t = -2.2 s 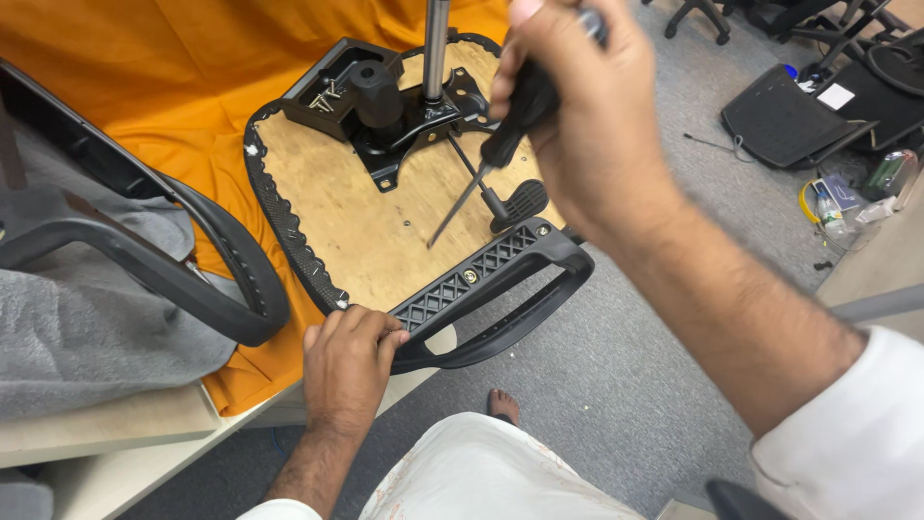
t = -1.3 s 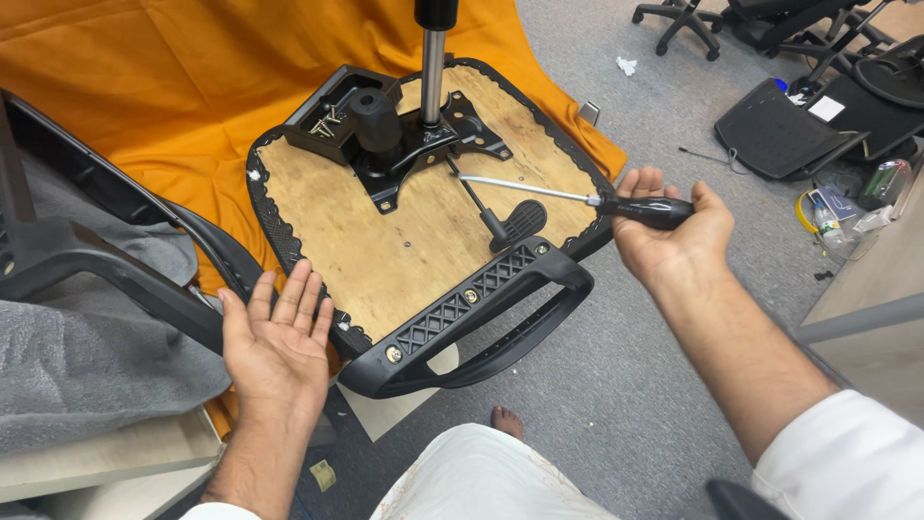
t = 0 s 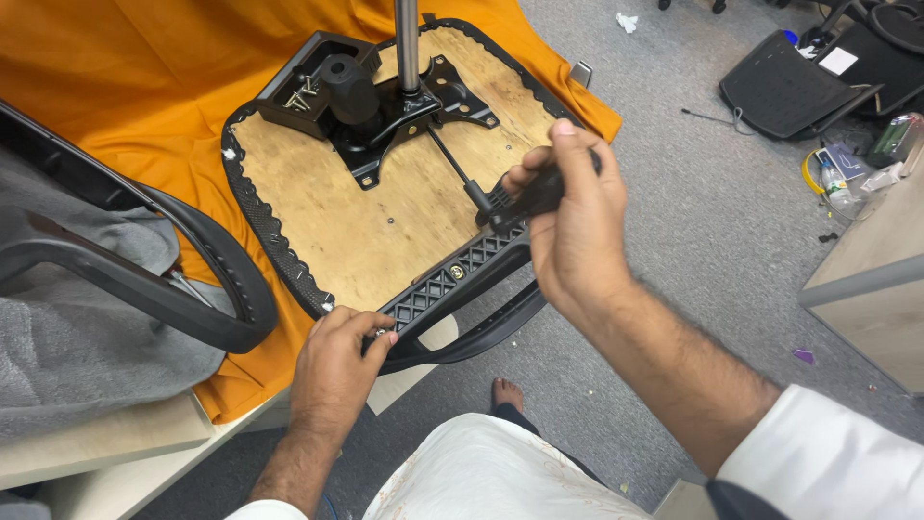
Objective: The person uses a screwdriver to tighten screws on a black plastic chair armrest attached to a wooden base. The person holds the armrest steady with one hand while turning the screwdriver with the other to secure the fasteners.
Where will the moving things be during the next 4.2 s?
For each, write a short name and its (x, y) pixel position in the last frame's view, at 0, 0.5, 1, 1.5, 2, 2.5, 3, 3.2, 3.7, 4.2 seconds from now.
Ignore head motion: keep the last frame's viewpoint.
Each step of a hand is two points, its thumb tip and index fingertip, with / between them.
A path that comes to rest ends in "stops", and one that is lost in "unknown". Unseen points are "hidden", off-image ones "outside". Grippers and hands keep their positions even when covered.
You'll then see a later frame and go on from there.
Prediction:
black-handled screwdriver: (502, 218) (436, 247) (546, 183) (455, 238) (416, 276) (422, 277) (428, 294) (433, 296) (429, 293) (398, 298)
brass-colored armrest screw: (380, 334) (379, 335) (379, 336) (378, 333) (356, 347) stops
left hand: (395, 337)/(388, 328) (382, 339)/(380, 328) (208, 256)/(249, 238) (396, 341)/(380, 329) (385, 344)/(380, 328) stops
right hand: (564, 135)/(555, 145) (424, 214)/(439, 187) (625, 137)/(606, 149) (455, 204)/(467, 158) (430, 227)/(452, 189) (423, 237)/(452, 197) (435, 250)/(471, 216) (436, 262)/(472, 230) (438, 254)/(474, 227) (386, 333)/(368, 275)

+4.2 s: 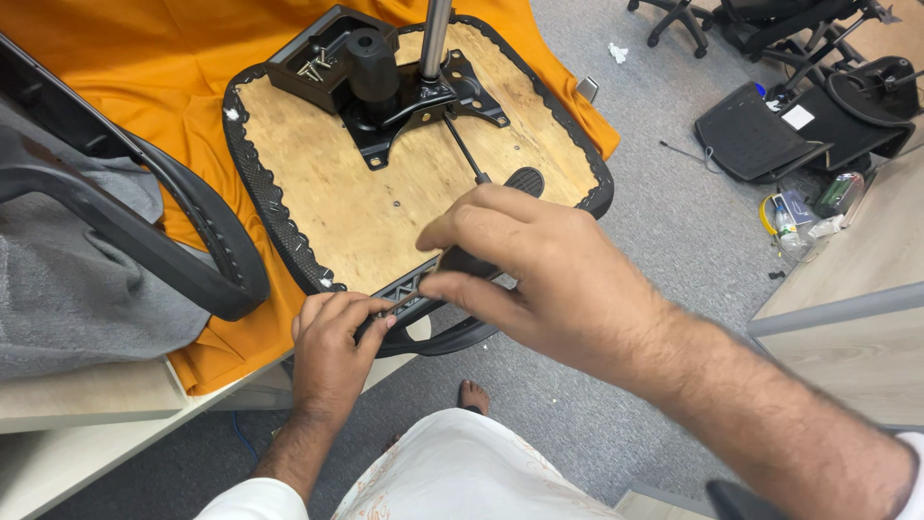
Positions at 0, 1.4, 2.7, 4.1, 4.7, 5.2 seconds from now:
black-handled screwdriver: (456, 263) (430, 285) (406, 299) (414, 282) (404, 290) (413, 285)
brass-colored armrest screw: (380, 313) (371, 315) (367, 318) (362, 334) (351, 326) (353, 324)
right hand: (440, 296)/(429, 236) (413, 318)/(393, 244) (397, 328)/(354, 264) (402, 313)/(361, 236) (408, 306)/(379, 232) (423, 293)/(392, 229)

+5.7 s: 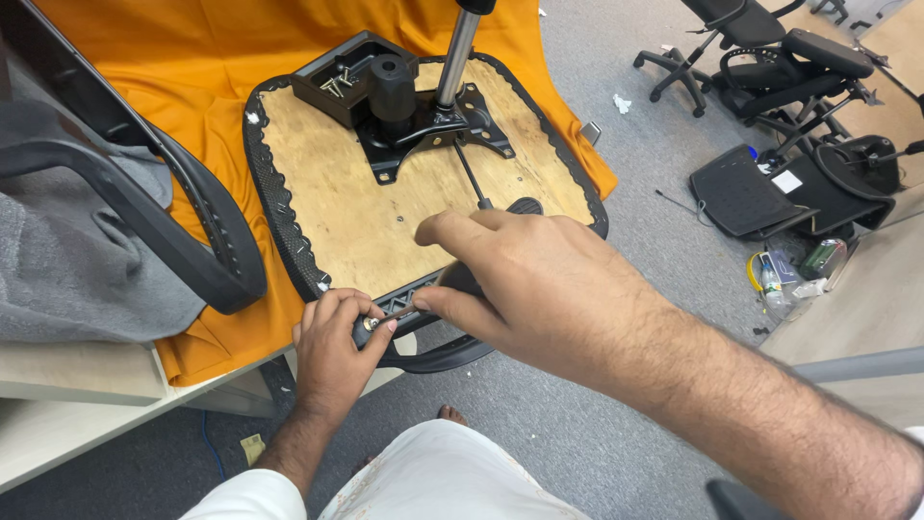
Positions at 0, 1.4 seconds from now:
black-handled screwdriver: (449, 282) (430, 283)
right hand: (433, 308)/(424, 239) (414, 295)/(381, 234)

